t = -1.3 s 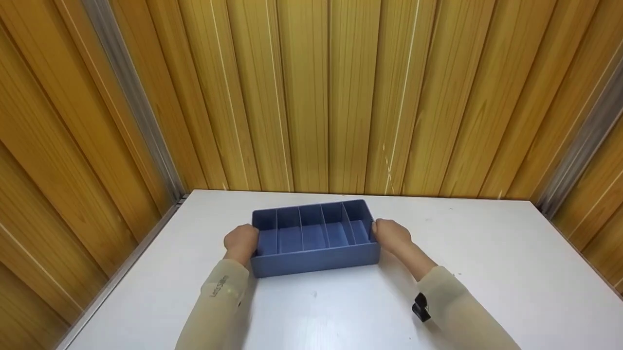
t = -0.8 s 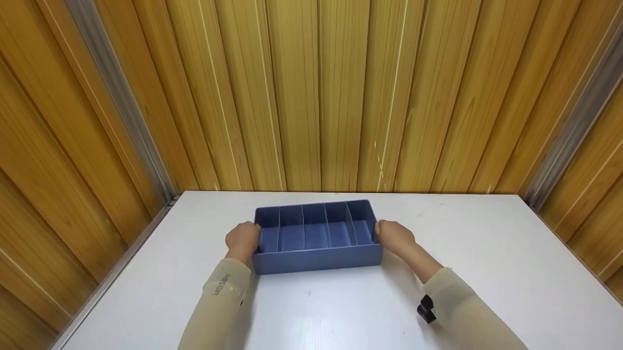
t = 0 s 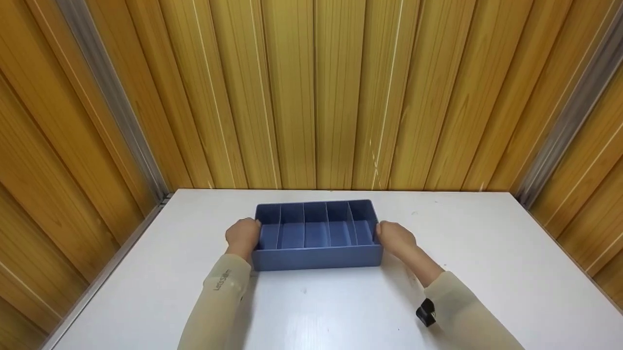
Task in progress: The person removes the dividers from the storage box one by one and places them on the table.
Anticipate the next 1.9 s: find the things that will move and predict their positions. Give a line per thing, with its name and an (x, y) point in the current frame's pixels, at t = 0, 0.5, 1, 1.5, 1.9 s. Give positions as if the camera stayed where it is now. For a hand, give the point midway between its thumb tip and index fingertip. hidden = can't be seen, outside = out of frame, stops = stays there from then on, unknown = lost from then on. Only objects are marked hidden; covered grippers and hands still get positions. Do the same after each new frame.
blue plastic storage box: (317, 235) (320, 235) (324, 235) (330, 236) (335, 236)
left hand: (260, 230) (264, 230) (267, 230) (274, 230) (278, 230)
right hand: (384, 235) (388, 236) (391, 237) (397, 237) (402, 238)

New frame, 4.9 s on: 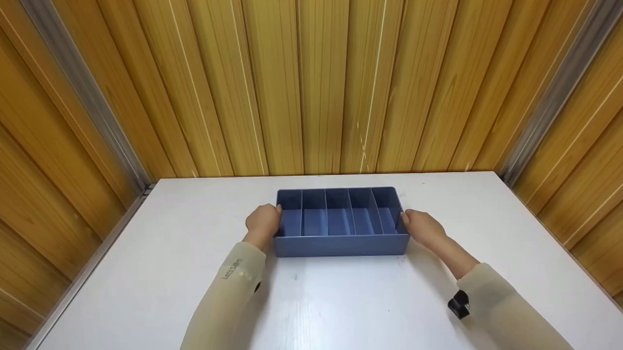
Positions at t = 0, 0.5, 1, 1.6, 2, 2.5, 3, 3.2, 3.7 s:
right hand: (409, 224) (408, 220) (409, 200) (388, 213) stops

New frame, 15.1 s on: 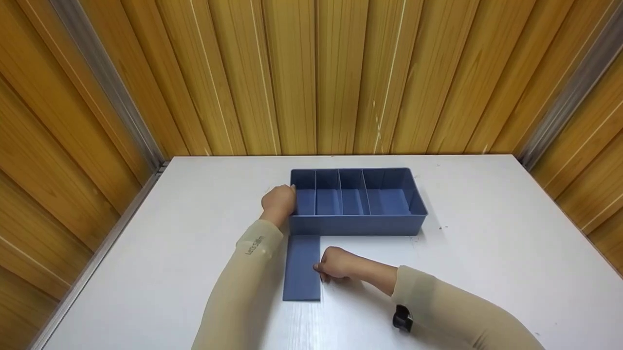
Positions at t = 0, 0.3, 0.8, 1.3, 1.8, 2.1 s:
right hand: (326, 278) (326, 278) (327, 279) (329, 267) (346, 217) (356, 197)

